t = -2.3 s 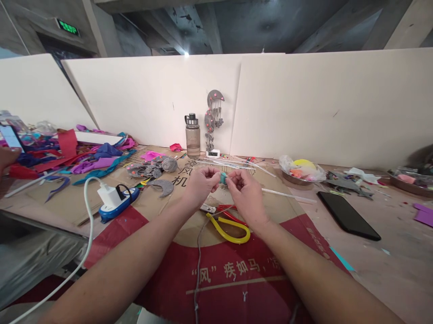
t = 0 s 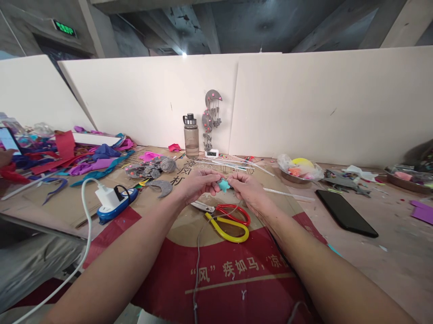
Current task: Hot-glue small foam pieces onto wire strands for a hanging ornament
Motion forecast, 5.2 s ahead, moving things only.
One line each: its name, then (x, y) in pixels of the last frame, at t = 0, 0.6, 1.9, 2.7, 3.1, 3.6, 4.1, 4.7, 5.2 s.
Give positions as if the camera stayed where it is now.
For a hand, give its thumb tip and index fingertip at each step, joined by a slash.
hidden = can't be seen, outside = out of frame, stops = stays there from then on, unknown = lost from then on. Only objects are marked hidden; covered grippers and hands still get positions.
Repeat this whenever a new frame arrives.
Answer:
left hand: (224, 178)/(224, 181) (225, 182)/(223, 187) (222, 185)/(222, 187) (219, 187)/(221, 187) (219, 187)/(222, 189) (220, 189)/(221, 193) (223, 187)/(223, 191) (226, 184)/(227, 188) (218, 180)/(219, 181)

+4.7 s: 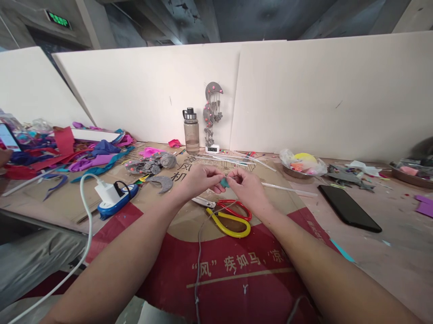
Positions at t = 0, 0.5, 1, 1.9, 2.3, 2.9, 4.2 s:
blue hot glue gun: hidden hidden hidden (247, 171) (237, 156) (232, 162) (231, 162)
small teal foam piece: (224, 183) (220, 177) (176, 148) (209, 158) stops
long gray string: (200, 248) (200, 247) (241, 227) (211, 242) stops
left hand: (227, 179)/(228, 183) (219, 175)/(220, 176) (173, 148)/(172, 150) (208, 155)/(207, 159) (203, 155)/(204, 159) (208, 157)/(206, 159) (208, 155)/(204, 160)
right hand: (228, 179)/(228, 181) (227, 179)/(225, 180) (219, 182)/(215, 187) (244, 180)/(247, 183) (234, 172)/(234, 163) (230, 175)/(232, 166) (230, 174)/(231, 168)

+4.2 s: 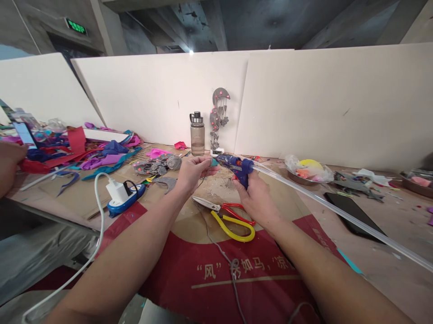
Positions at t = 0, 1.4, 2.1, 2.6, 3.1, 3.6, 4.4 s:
blue hot glue gun: (237, 167) (238, 166) (238, 166) (238, 166) (237, 166) (237, 166) (248, 179)
right hand: (236, 178)/(237, 172) (236, 179)/(238, 174) (237, 179)/(238, 173) (237, 179)/(236, 171) (237, 179)/(236, 171) (237, 179)/(236, 169) (247, 189)/(251, 191)

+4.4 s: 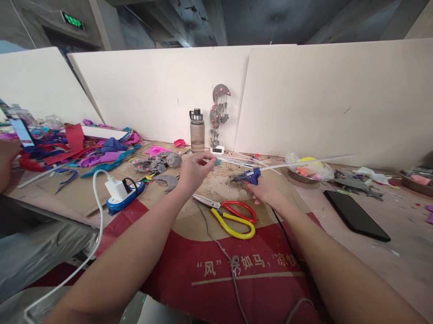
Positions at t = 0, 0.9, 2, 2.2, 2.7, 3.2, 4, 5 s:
blue hot glue gun: (248, 176) (261, 184) (261, 184) (261, 184) (261, 184) (261, 184) (261, 184) (246, 180)
small teal foam piece: (219, 162) (229, 170) (229, 173) (229, 173) (231, 177) (231, 181) (224, 174) (192, 147)
long gray string: (216, 241) (218, 244) (219, 246) (219, 246) (219, 245) (218, 244) (215, 239) (207, 232)
left hand: (217, 160)/(216, 161) (226, 170)/(228, 167) (229, 170)/(227, 172) (229, 171)/(228, 173) (231, 172)/(229, 177) (233, 177)/(232, 180) (225, 169)/(221, 173) (189, 146)/(190, 147)
right hand: (247, 186)/(251, 189) (231, 173)/(235, 172) (233, 171)/(235, 178) (234, 171)/(237, 173) (235, 174)/(235, 178) (234, 177)/(234, 180) (232, 180)/(231, 179) (247, 178)/(248, 184)

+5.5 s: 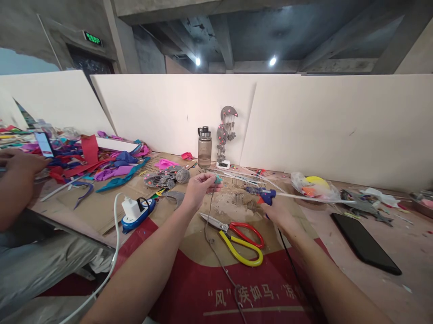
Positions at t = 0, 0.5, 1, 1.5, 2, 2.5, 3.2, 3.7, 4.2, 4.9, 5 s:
blue hot glue gun: (263, 194) (248, 189) (244, 192) (243, 193) (244, 193) (245, 193) (250, 201) (258, 208) (258, 208) hidden hidden
small teal foam piece: (217, 180) (219, 182) (219, 182) (220, 183) (221, 182) (221, 183) (223, 183) (225, 187) (226, 187) (228, 191) (228, 191)
long gray string: (214, 252) (216, 255) (217, 254) (217, 255) (217, 255) (217, 255) (218, 258) (223, 266) (226, 264) (231, 266) (231, 266)
left hand: (219, 177)/(215, 180) (220, 178)/(217, 182) (221, 178)/(218, 182) (221, 178)/(218, 182) (222, 179)/(218, 183) (221, 179)/(218, 183) (221, 182)/(221, 185) (222, 186)/(225, 186) (228, 184)/(224, 187) (229, 187)/(226, 191) (230, 188)/(227, 192)
right hand: (260, 204)/(261, 204) (246, 203)/(246, 197) (242, 205)/(242, 197) (242, 206)/(242, 198) (242, 205)/(242, 198) (242, 205)/(242, 200) (250, 205)/(258, 211) (224, 190)/(231, 188) (231, 189)/(230, 187) (234, 190)/(232, 191) (234, 190)/(232, 191)

